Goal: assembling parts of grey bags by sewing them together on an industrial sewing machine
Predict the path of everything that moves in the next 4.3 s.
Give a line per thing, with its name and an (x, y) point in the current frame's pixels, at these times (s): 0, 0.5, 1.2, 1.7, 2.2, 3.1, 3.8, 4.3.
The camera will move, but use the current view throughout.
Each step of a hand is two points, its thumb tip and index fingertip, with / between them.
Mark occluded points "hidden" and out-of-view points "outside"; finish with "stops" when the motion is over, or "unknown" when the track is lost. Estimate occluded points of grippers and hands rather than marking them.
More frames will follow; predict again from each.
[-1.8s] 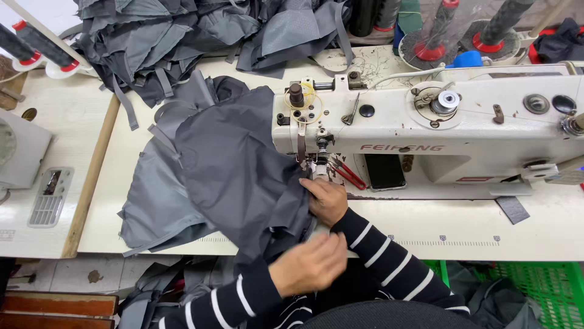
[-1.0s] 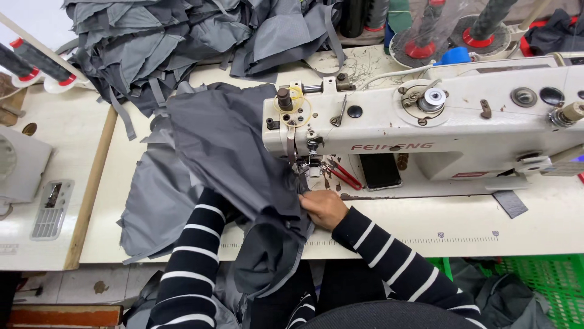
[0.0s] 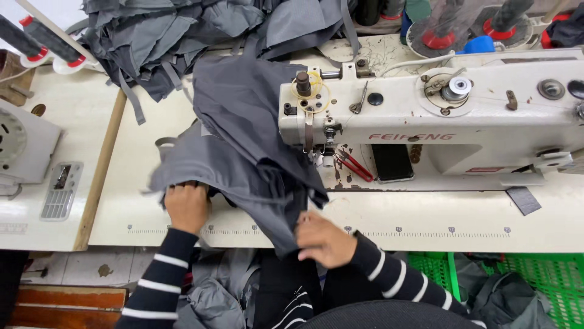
two-tone grey fabric bag panel: (239, 155) (241, 159) (244, 170) (234, 171) (233, 167) (238, 174) (246, 170) (245, 168)
left hand: (197, 190)/(200, 199) (115, 186)/(116, 172) (246, 182)/(253, 154) (272, 183)/(280, 168) (294, 172)/(294, 165) (305, 183)/(307, 176) (305, 173)/(299, 173) (306, 172)/(306, 164)
right hand: (296, 257)/(308, 253) (314, 264)/(298, 255) (308, 256)/(310, 242) (304, 178)/(298, 166) (318, 178)/(311, 175) (311, 191)/(313, 193) (309, 191)/(315, 193) (313, 185)/(315, 188)

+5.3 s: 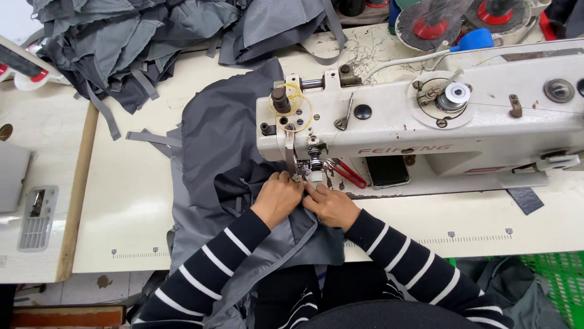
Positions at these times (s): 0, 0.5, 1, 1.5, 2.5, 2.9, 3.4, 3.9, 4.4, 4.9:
two-tone grey fabric bag panel: (228, 178) (229, 178) (230, 176) (226, 169) (223, 164) (225, 160) (224, 169) stops
left hand: (296, 185)/(293, 187) (297, 179)/(296, 180) (293, 183)/(289, 186) (295, 182)/(302, 174) (294, 183)/(295, 182) (291, 180)/(296, 173) (292, 185)/(290, 185) (297, 185)/(290, 186) (296, 206)/(298, 196) (289, 217)/(291, 209)
right hand: (307, 203)/(310, 200) (307, 204)/(306, 201) (304, 207)/(310, 207) (300, 208)/(303, 208) (292, 215)/(296, 217) (294, 214)/(291, 215) (295, 213)/(297, 212) (289, 217)/(297, 211) (290, 209)/(298, 211) (291, 211)/(294, 204)

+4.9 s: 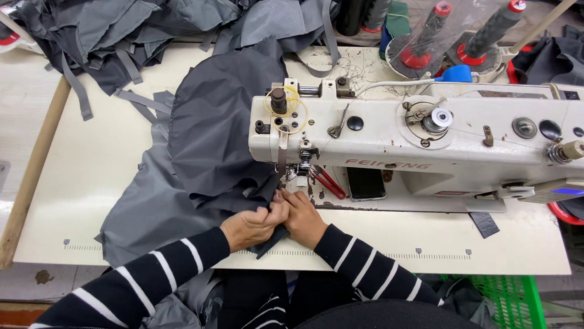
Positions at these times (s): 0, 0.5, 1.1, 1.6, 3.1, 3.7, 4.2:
left hand: (269, 220)/(271, 212) (262, 173)/(263, 162) (276, 188)/(273, 184) (278, 191)/(277, 188) (287, 188)/(280, 181) (275, 175)/(277, 188) (286, 197)/(281, 186)
right hand: (273, 214)/(276, 208) (271, 215)/(273, 208) (272, 214)/(274, 211) (272, 213)/(274, 212) (272, 230)/(266, 222) (450, 218)/(456, 202) (458, 213)/(464, 200)

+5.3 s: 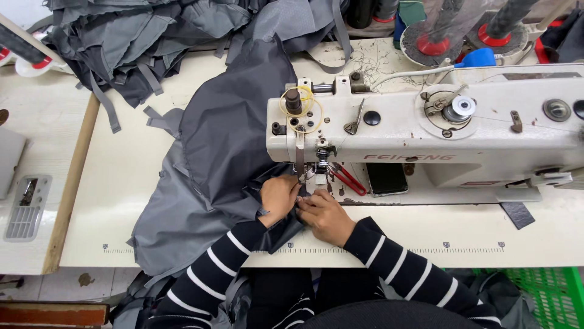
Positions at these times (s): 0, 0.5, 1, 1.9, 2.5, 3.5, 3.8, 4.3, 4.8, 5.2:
two-tone grey fabric bag panel: (219, 164) (219, 160) (218, 156) (217, 155) (218, 159) (222, 145) (224, 134) (228, 129) (222, 133) (231, 101)
left hand: (303, 182)/(294, 187) (301, 184)/(289, 187) (303, 187)/(299, 192) (299, 173)/(291, 184) (277, 194)/(279, 180) (287, 182)/(292, 171) (279, 184)/(288, 178) (276, 191)/(289, 183) (282, 191)/(289, 183) (277, 180)/(284, 173)
right hand: (300, 213)/(295, 213) (299, 214)/(297, 216) (303, 220)/(301, 217) (304, 212)/(297, 207) (308, 181)/(305, 175) (306, 183)/(294, 177) (301, 181)/(296, 176) (302, 183)/(300, 189) (304, 188)/(301, 191) (302, 180)/(296, 173)

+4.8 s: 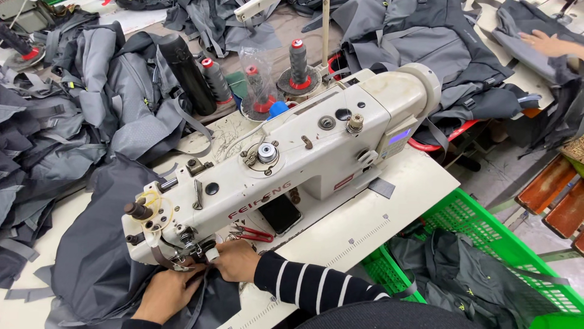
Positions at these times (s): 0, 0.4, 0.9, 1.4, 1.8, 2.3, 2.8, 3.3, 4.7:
two-tone grey fabric bag panel: (108, 260) (105, 226) (107, 211) (111, 206) (116, 284) (107, 299) (107, 294) (106, 292) (105, 300)
left hand: (201, 279)/(206, 266) (196, 270)/(200, 260) (196, 272)/(201, 255) (208, 262)/(216, 249) (213, 262)/(218, 254) (202, 262)/(201, 271) (193, 259)/(202, 246) (203, 257)/(199, 259) (198, 266)/(202, 265)
right hand: (219, 263)/(218, 267) (212, 258)/(201, 255) (217, 277)/(210, 278) (234, 293)/(226, 294) (219, 312)/(204, 298) (220, 296)/(231, 291) (222, 298)/(225, 289) (213, 251)/(223, 250) (225, 258)/(214, 256)

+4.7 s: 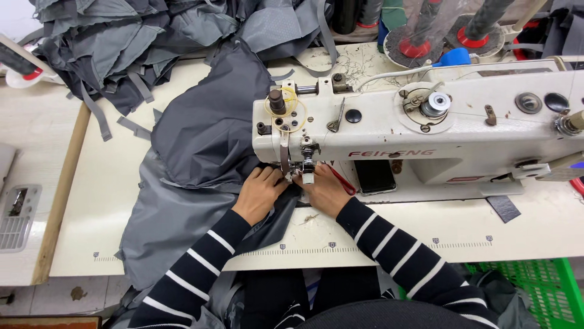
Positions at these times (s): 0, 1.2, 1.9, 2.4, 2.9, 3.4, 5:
left hand: (282, 183)/(285, 184) (287, 182)/(283, 183) (291, 185)/(276, 195) (291, 190)/(286, 191) (287, 188)/(285, 184) (288, 195)/(287, 194) (288, 200)/(290, 196)
right hand: (304, 189)/(295, 181) (303, 208)/(294, 206) (293, 218)/(296, 219) (290, 218)/(288, 217) (289, 218)/(290, 214) (291, 217)/(294, 217) (300, 191)/(290, 184)

